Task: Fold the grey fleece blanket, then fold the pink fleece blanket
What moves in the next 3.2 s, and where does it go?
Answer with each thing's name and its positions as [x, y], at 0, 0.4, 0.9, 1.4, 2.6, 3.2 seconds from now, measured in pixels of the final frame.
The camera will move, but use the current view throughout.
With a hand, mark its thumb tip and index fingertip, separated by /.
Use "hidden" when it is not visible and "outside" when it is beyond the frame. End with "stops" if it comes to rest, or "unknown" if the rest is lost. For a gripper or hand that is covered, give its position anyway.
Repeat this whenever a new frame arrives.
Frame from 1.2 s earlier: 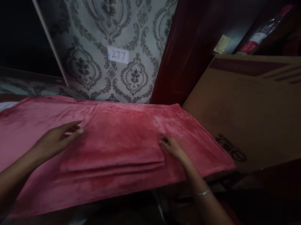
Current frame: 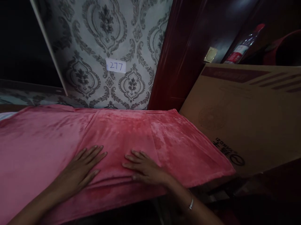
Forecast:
left hand: [97, 171]/[105, 154] [90, 187]/[97, 167] [92, 149]/[100, 140] [118, 113]/[114, 108] [107, 122]/[103, 117] [92, 186]/[102, 164]
right hand: [130, 180]/[123, 165] [118, 134]/[118, 124] outside/[76, 209] [130, 112]/[131, 105] [131, 125]/[132, 119] [128, 190]/[120, 171]

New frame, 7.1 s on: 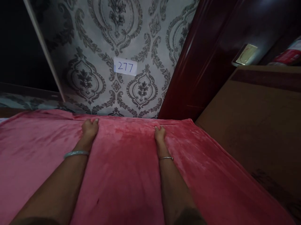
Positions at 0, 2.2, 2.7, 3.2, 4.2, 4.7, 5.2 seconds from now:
pink fleece blanket: [123, 166] [120, 177] [120, 200] [121, 207] stops
left hand: [97, 120]/[95, 122] [90, 151]/[83, 148] [67, 204]/[62, 172] [55, 207]/[54, 174] outside/[80, 206] [128, 210]/[126, 174] outside/[130, 192]
right hand: [156, 127]/[155, 127] [160, 154]/[160, 155] [171, 196]/[164, 181] [176, 192]/[174, 172] outside/[148, 199] [149, 194]/[154, 164] [146, 196]/[150, 170]

